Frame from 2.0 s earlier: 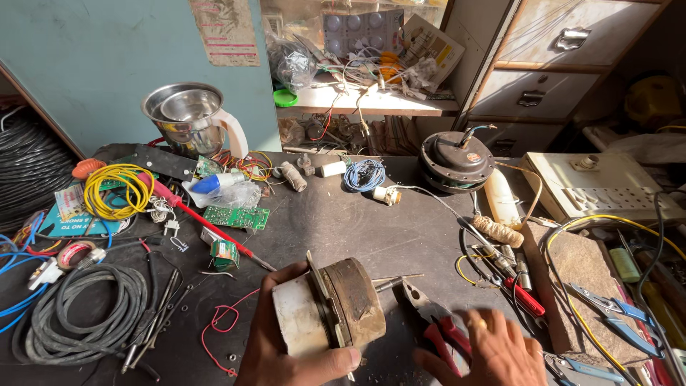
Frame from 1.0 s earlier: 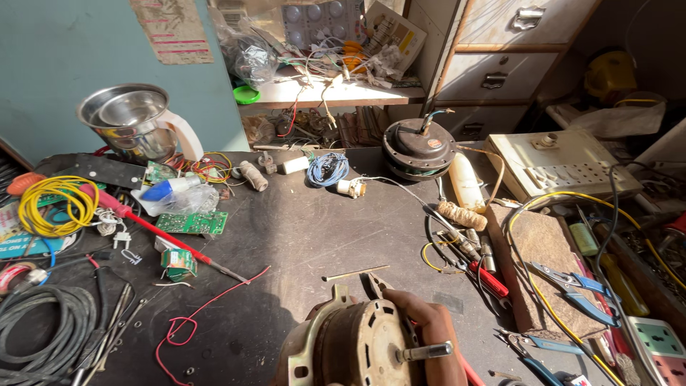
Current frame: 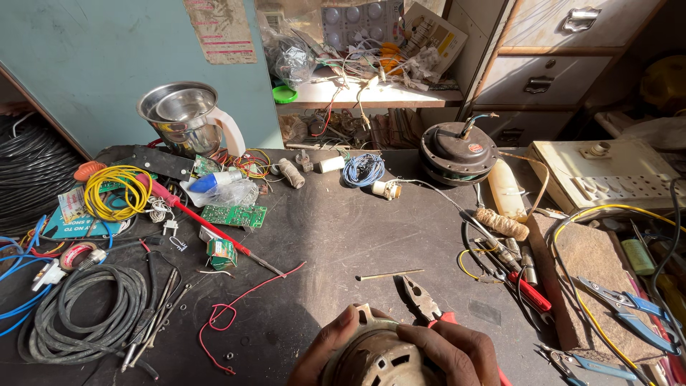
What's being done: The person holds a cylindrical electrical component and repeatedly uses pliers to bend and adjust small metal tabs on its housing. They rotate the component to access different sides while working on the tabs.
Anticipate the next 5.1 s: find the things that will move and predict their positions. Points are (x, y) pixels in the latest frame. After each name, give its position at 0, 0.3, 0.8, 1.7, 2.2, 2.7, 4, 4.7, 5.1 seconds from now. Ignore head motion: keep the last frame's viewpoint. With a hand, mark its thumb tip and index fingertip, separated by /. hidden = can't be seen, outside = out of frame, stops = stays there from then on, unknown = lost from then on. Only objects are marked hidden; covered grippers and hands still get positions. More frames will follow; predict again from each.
cylindrical metal motor: (377, 358) (378, 362) (379, 360) (364, 338) (355, 340) (359, 342) (362, 329) (385, 330) (245, 284)
left hand: (338, 309)/(381, 320) (356, 310)/(385, 320) (343, 309)/(374, 315) (344, 269)/(378, 296) (338, 273)/(361, 290) (342, 276)/(369, 287) (332, 305)/(361, 289) (348, 294)/(380, 289) (193, 267)/(226, 248)
right hand: (394, 356)/(411, 329) (395, 367)/(402, 336) (401, 354)/(409, 318) (328, 379)/(389, 287) (311, 381)/(358, 286) (315, 376)/(358, 288) (317, 339)/(373, 275) (389, 292)/(420, 244) (386, 292)/(379, 276)

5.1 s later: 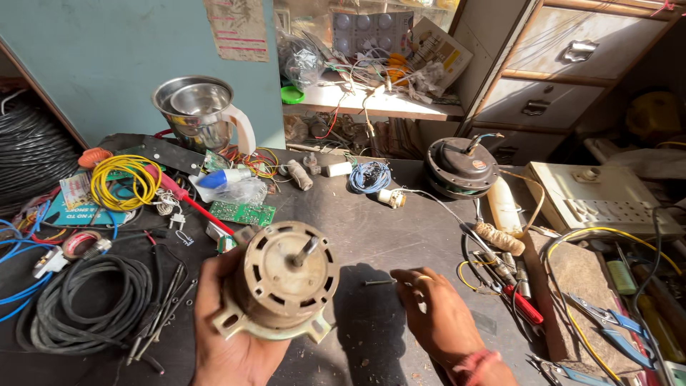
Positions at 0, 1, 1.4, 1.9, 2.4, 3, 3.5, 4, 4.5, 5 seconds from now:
cylindrical metal motor: (283, 279) (345, 314) (346, 312) (348, 310) (350, 304) (374, 305) (397, 308) (417, 339) (420, 338) (433, 343)
long thin bolt: (384, 282) (367, 355) (366, 351) (366, 341) (387, 315) hidden hidden hidden hidden hidden
left hand: (235, 260)/(268, 243) (300, 281)/(333, 271) (305, 275)/(336, 270) (322, 305)/(324, 277) (320, 272)/(329, 270) (370, 291)/(341, 261) (435, 337)/(380, 263) (434, 345)/(423, 282) (439, 334)/(416, 280) (451, 336)/(437, 289)
right hand: (407, 298)/(400, 282) (414, 354)/(399, 331) (427, 327)/(397, 337) (401, 347)/(387, 332) (396, 320)/(400, 290) (411, 301)/(434, 276) (475, 291)/(430, 286) (465, 301)/(426, 293) (460, 301)/(428, 294) (445, 303)/(419, 299)

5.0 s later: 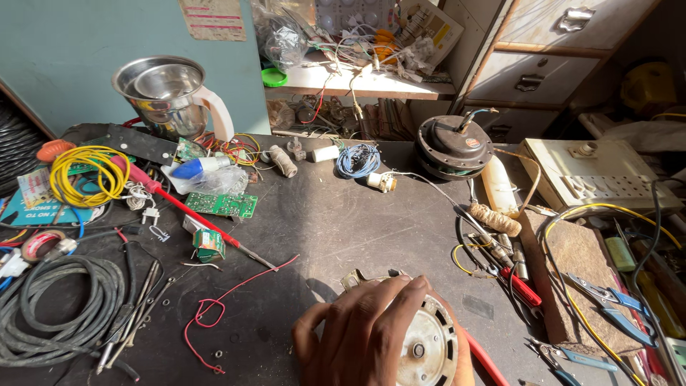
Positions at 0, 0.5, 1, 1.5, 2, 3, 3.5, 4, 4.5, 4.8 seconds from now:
cylindrical metal motor: (407, 339) (405, 340) (397, 336) (384, 322) (392, 309) (422, 310) (438, 322) (429, 320) (419, 321) (404, 318)
left hand: (423, 334)/(408, 284) (419, 326)/(413, 283) (416, 347)/(403, 276) (419, 328)/(375, 257) (440, 314)/(375, 242) (431, 306)/(404, 272) (449, 323)/(432, 304) (443, 326)/(431, 266) (441, 343)/(419, 267) (434, 349)/(371, 254)
right hand: (421, 292)/(395, 289) (434, 294)/(414, 290) (422, 298)/(402, 286) (442, 318)/(424, 286) (456, 302)/(439, 272) (471, 295)/(453, 285) (451, 281)/(426, 273) (476, 286)/(440, 262) (463, 289)/(429, 272) (463, 267)/(436, 236)

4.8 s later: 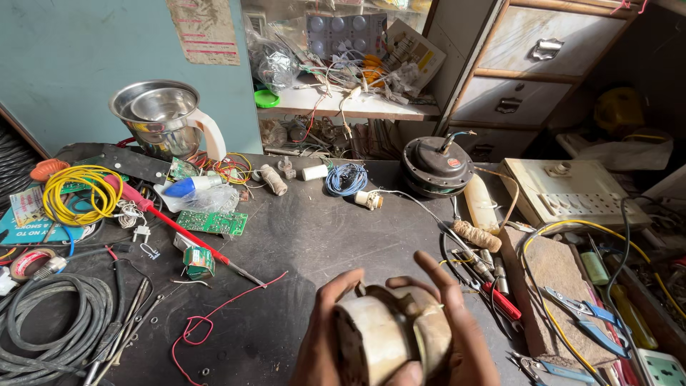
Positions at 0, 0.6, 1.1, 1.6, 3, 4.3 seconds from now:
cylindrical metal motor: (390, 337) (359, 331) (376, 335) (376, 327) (371, 337) (312, 309)
red-handled pliers: (458, 365) (458, 365) (458, 365) (458, 365) (458, 365) (381, 321)
left hand: (417, 365)/(359, 275) (358, 358)/(335, 278) (378, 376)/(344, 290) (378, 364)/(345, 289) (366, 353)/(347, 289) (315, 312)/(285, 257)
right hand: (445, 286)/(421, 257) (426, 300)/(414, 291) (437, 285)/(412, 303) (436, 294)/(415, 302) (439, 299)/(411, 299) (401, 371)/(387, 332)

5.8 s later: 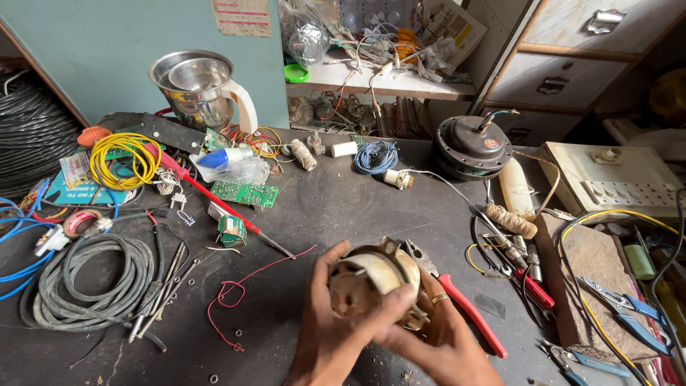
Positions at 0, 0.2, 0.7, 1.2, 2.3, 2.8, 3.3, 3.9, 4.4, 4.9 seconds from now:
cylindrical metal motor: (375, 286) (385, 295) (386, 295) (378, 279) (383, 277) (391, 283) (388, 287) (389, 293) stops
left hand: (393, 297)/(350, 247) (394, 315)/(349, 247) (395, 323)/(352, 265) (391, 305)/(352, 252) (402, 317)/(369, 268) (408, 313)/(373, 262) (398, 316)/(367, 263) (410, 324)/(371, 270) (413, 324)/(372, 272) (357, 304)/(339, 284)
right hand: (386, 329)/(414, 269) (418, 309)/(410, 273) (429, 304)/(418, 269) (417, 305)/(425, 287) (241, 345)/(239, 335) (257, 364)/(259, 348) (462, 311)/(452, 307) (452, 295)/(436, 287) (443, 296)/(436, 285) (433, 296)/(436, 267)

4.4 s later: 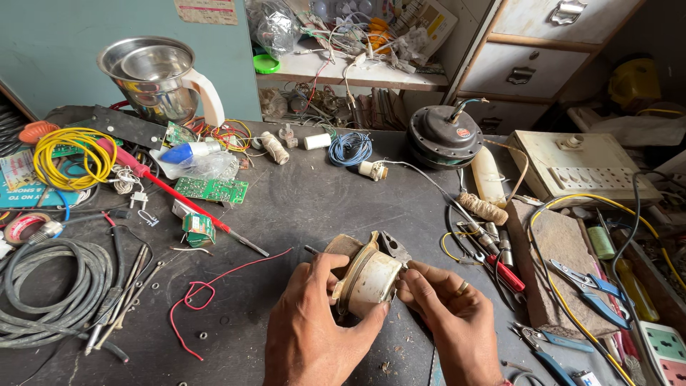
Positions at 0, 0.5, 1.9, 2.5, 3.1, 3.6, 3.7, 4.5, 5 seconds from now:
left hand: (386, 306)/(344, 258) (329, 290)/(311, 272) (345, 264)/(320, 242) (373, 306)/(321, 260) (366, 294)/(327, 231) stops
right hand: (416, 278)/(410, 267) (406, 279)/(409, 250) (436, 276)/(435, 258) (411, 279)/(410, 266) (417, 273)/(412, 264) (412, 274)/(407, 266) (412, 274)/(407, 266) (439, 256)/(410, 308) (459, 247)/(419, 302)

